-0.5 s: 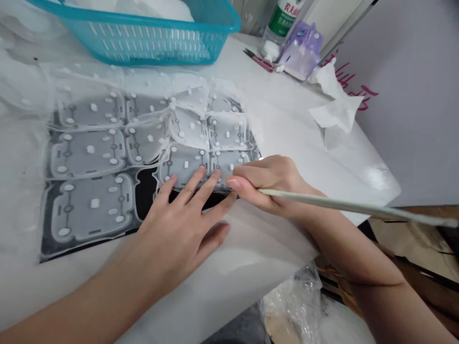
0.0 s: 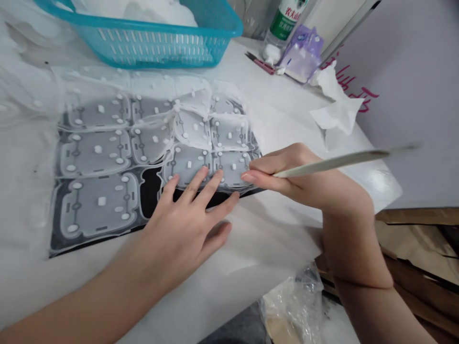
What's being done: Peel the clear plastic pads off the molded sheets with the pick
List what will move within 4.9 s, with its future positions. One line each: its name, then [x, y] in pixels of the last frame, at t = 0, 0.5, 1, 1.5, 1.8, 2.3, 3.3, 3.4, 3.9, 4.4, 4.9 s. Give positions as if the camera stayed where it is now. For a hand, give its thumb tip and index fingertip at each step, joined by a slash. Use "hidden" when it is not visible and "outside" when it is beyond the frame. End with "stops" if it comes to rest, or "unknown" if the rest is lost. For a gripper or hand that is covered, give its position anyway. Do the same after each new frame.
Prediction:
long pale pick tool: [333, 162] [332, 154] [328, 145] [333, 160] [332, 154] [327, 146] [329, 160] [329, 158] [328, 156] [337, 148] [331, 154]
right hand: [242, 182]/[286, 187] [239, 181]/[280, 184] [240, 185]/[285, 182] [238, 188]/[282, 190] [241, 187]/[290, 183] [241, 185]/[284, 186] [237, 195]/[282, 188] [239, 194]/[282, 188] [238, 191]/[278, 189] stops

